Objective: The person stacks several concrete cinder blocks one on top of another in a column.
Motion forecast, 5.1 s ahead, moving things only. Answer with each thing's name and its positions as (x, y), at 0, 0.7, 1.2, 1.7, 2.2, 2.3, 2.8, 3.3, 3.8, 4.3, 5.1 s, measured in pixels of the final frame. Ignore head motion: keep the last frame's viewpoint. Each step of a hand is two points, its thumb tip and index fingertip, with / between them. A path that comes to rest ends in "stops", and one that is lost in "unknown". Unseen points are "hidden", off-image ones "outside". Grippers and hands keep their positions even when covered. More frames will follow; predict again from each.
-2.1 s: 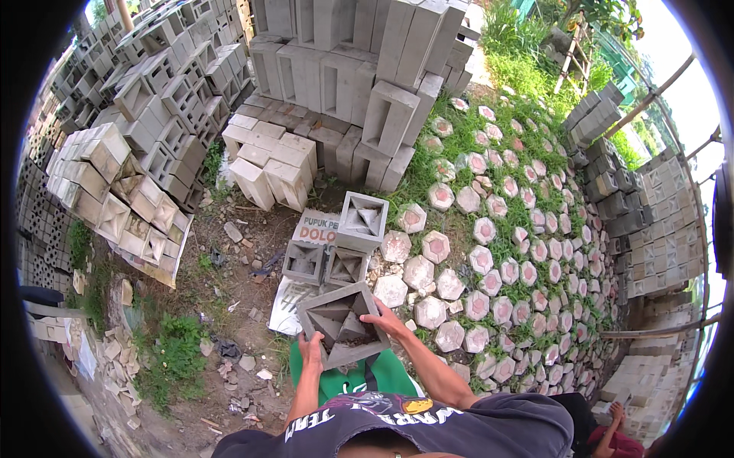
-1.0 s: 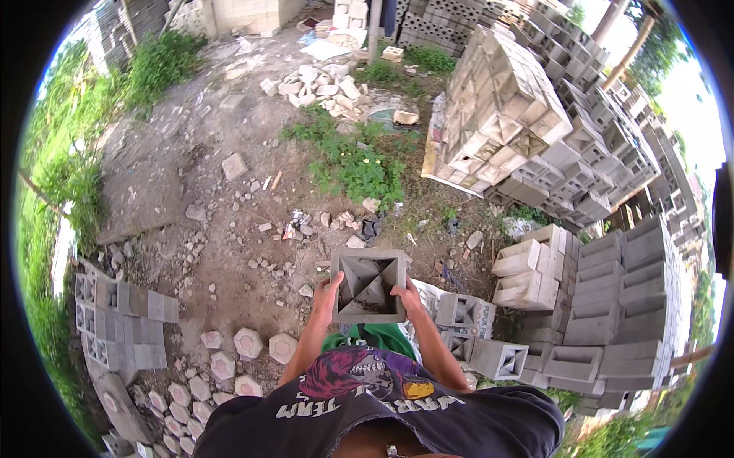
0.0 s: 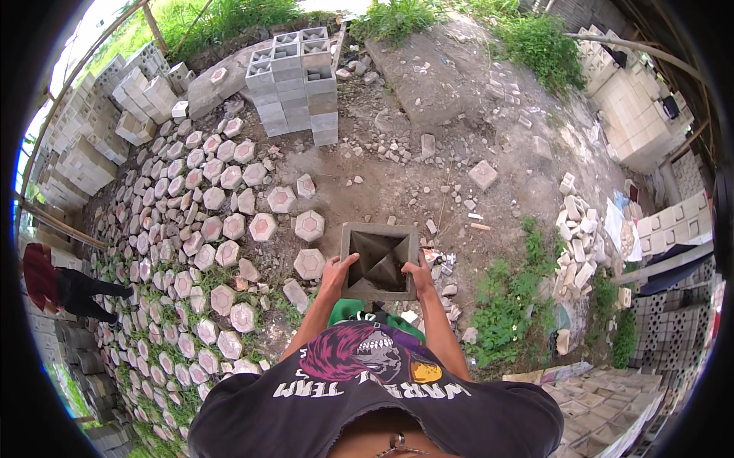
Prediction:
dark gray concrete block with star pattern: (380, 261) (352, 174) (350, 116) (346, 98) (330, 77) (326, 73) (321, 64) stops
left hand: (355, 257)/(343, 258) (335, 181)/(320, 183) (334, 124)/(325, 130) (331, 110)/(322, 117) (319, 90)/(313, 97) (316, 86)/(314, 91) (311, 82)/(311, 82) (311, 82)/(309, 82) (311, 86)/(309, 85) (303, 82)/(309, 91) (301, 80)/(310, 86)
right hand: (405, 268)/(408, 252) (379, 187)/(382, 178) (371, 128)/(373, 121) (365, 109)/(369, 107) (346, 85)/(353, 89) (342, 82)/(350, 86) (337, 76)/(337, 77) (337, 78)/(337, 80) (335, 77)/(336, 77) (342, 75)/(340, 90) (342, 71)/(332, 83)

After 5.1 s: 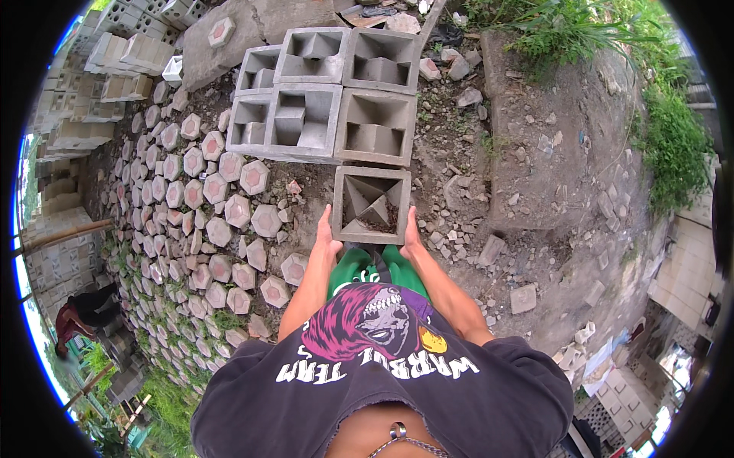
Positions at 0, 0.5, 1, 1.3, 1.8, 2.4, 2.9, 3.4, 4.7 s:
left hand: (329, 204)/(346, 206) (330, 194)/(346, 197) (328, 185)/(342, 190) (330, 185)/(344, 190) (326, 187)/(332, 197) (342, 239)/(340, 243) (374, 270)/(367, 273) (414, 333)/(397, 333) (380, 440)/(387, 434)
right hand: (414, 206)/(391, 207) (412, 200)/(394, 203) (408, 189)/(399, 197) (407, 190)/(394, 197) (401, 194)/(400, 196) (399, 238)/(400, 234) (415, 289)/(408, 291) (428, 353)/(417, 349) (353, 430)/(355, 425)

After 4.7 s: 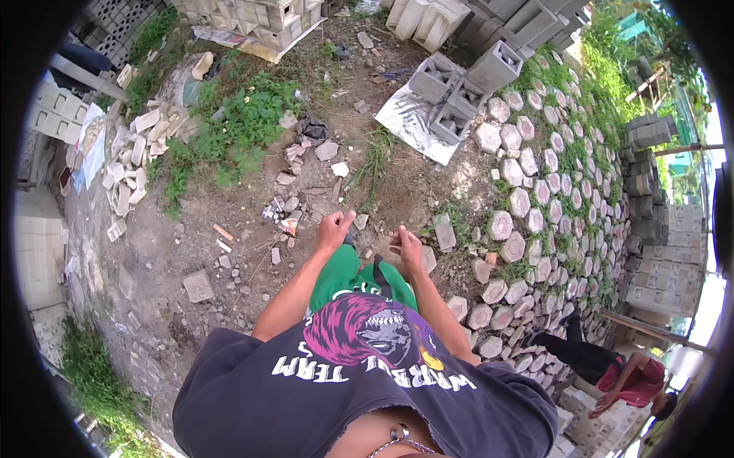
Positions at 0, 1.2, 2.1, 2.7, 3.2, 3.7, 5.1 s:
left hand: (355, 214)/(343, 229) (466, 118)/(459, 115) (511, 68)/(503, 65) (509, 51)/(499, 50) (490, 57)/(477, 53) (495, 56)/(487, 58) (502, 67)/(487, 64)
right hand: (402, 227)/(396, 237) (526, 172)/(535, 181) (540, 107)/(547, 116) (537, 86)/(537, 89) (512, 79)/(517, 82) (508, 73)/(507, 75) (527, 76)/(517, 69)

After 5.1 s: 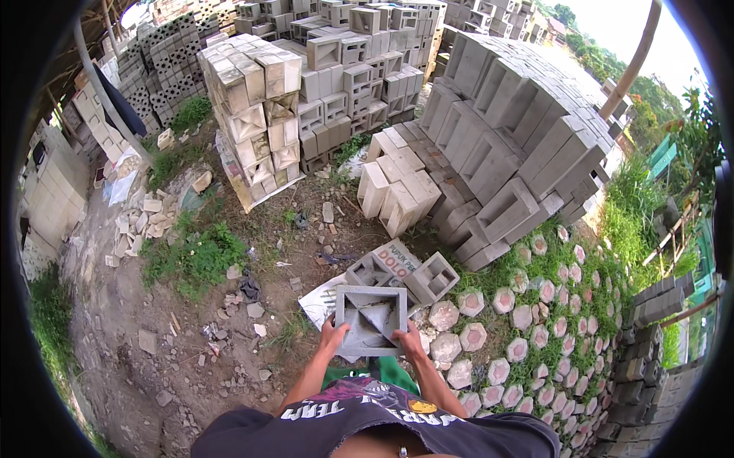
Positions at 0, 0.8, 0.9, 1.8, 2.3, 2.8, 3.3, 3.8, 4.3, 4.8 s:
light gray concrete block with star pattern: (370, 319) (267, 362) (260, 363) (198, 394) (185, 421) (181, 449) outside outside outside outside
left hand: (349, 325)/(343, 314) (261, 376)/(257, 368) (259, 379)/(253, 371) (216, 408)/(219, 415) (203, 433)/(207, 439) (196, 457)/outside outside outside outside outside
right hand: (393, 334)/(395, 318) (299, 357)/(295, 345) (291, 356)/(285, 345) (205, 369)/(200, 370) (187, 399)/(184, 400) (179, 427)/(179, 429) (167, 450)/(169, 451) outside outside outside

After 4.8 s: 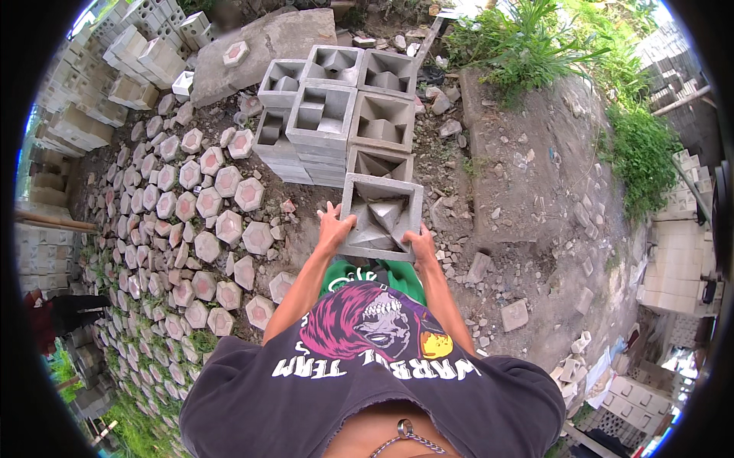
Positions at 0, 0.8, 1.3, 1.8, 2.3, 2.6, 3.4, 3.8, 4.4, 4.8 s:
light gray concrete block with star pattern: (381, 216) (384, 180) (382, 175) (383, 174) (383, 174) (381, 173) (386, 177) (390, 130) (392, 63) (391, 65)
left hand: (353, 222)/(342, 204) (358, 185)/(354, 173) (357, 180)/(351, 168) (359, 167)/(354, 168) (343, 163)/(361, 173) (343, 163)/(359, 174) (361, 187)/(355, 173) (368, 131)/(351, 128) (374, 61)/(365, 60) (371, 68)/(357, 67)
right hand: (406, 238)/(407, 222) (405, 202)/(411, 185) (403, 199)/(408, 182) (415, 174)/(409, 176) (421, 174)/(395, 173) (421, 175)/(396, 175) (408, 201)/(412, 187) (412, 154)/(415, 145) (410, 80)/(413, 73) (411, 79)/(413, 74)

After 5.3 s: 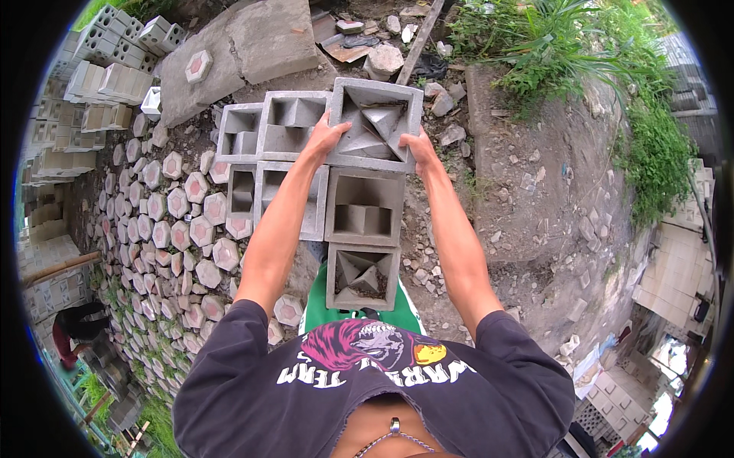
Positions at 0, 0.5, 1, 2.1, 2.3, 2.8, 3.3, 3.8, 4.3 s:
left hand: (351, 126)/(332, 112) (350, 125)/(339, 114) (341, 190)/(325, 177) (419, 359)/(421, 348) (434, 382)/(436, 373) (414, 432)/(417, 427) (388, 453)/(388, 449) outside outside
right hand: (402, 141)/(403, 127) (400, 142)/(405, 123) (391, 183)/(401, 170) (435, 374)/(440, 363) (433, 400)/(436, 391) (396, 445)/(396, 439) (365, 454)/(363, 449) outside outside

